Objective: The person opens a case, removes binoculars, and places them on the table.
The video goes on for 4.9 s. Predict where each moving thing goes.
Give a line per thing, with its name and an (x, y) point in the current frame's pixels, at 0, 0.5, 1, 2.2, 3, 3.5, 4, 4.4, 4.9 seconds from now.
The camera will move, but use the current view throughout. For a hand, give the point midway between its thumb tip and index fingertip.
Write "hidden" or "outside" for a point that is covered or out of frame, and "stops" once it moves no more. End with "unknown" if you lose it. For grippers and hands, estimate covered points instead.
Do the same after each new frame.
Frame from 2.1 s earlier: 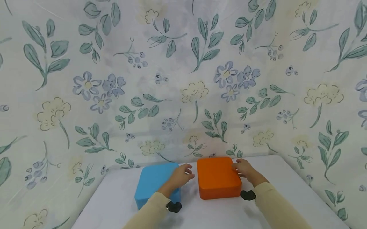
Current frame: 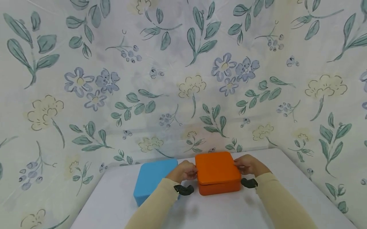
orange square lid: (217, 167) (218, 166) (219, 170) (226, 191) (229, 203) (233, 213) (234, 220) stops
left hand: (188, 167) (189, 166) (189, 171) (191, 192) (193, 204) (195, 214) (197, 222) (197, 223) (196, 225)
right hand: (224, 162) (223, 160) (225, 162) (232, 178) (236, 190) (239, 199) (242, 208) (243, 210) (241, 212)

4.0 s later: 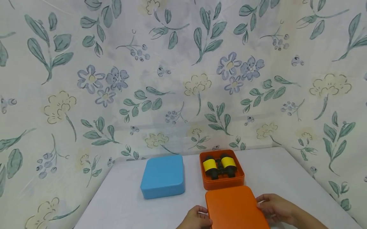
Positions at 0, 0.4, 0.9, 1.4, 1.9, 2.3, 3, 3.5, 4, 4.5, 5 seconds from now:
left hand: (201, 214) (201, 215) (200, 218) (201, 218) (197, 197) (195, 175) (198, 168) stops
right hand: (245, 202) (245, 205) (244, 207) (244, 210) (242, 190) (227, 172) (209, 166) (207, 167) (207, 167) (208, 163) (208, 156)

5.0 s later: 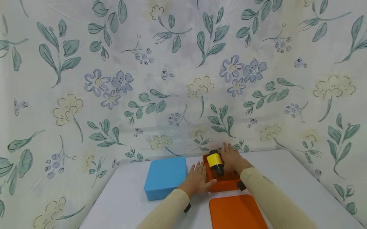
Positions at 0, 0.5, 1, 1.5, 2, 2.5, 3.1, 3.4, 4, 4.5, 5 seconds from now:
yellow and black binoculars: (224, 161) (233, 158) (243, 156) (255, 157) (261, 160) (266, 163) stops

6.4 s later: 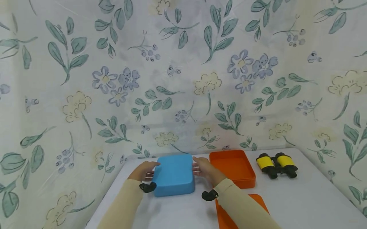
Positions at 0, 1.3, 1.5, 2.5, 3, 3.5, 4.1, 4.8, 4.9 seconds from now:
blue square lid: (173, 170) (174, 169) (174, 169) (173, 170) (172, 170) (171, 176) (169, 185) (166, 203) (166, 207)
left hand: (148, 165) (149, 165) (148, 166) (147, 168) (146, 169) (144, 173) (142, 181) (137, 199) (136, 203)
right hand: (185, 158) (184, 162) (184, 163) (183, 166) (183, 166) (183, 168) (181, 174) (181, 191) (180, 195)

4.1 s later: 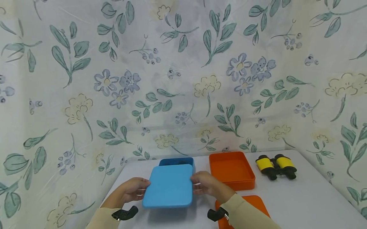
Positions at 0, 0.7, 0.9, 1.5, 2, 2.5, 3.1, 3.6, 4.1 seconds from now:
blue square lid: (169, 186) (166, 204) (166, 209) (165, 218) (167, 219) (168, 221) stops
left hand: (142, 183) (137, 200) (137, 204) (135, 214) (136, 217) (139, 222) (139, 225) (141, 209) (152, 176)
right hand: (181, 176) (181, 192) (180, 196) (180, 207) (182, 210) (183, 213) (183, 215) (182, 202) (171, 173)

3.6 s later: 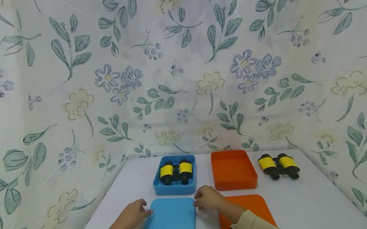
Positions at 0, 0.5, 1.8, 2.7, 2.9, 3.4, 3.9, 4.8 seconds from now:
yellow and black binoculars: (176, 172) (176, 172) (174, 172) (174, 168) (176, 167) (182, 162) (192, 163) (218, 165)
left hand: (142, 207) (153, 173) unknown
right hand: (184, 200) (173, 171) (165, 171) (164, 166) (165, 164) (171, 161) (182, 160) (205, 165)

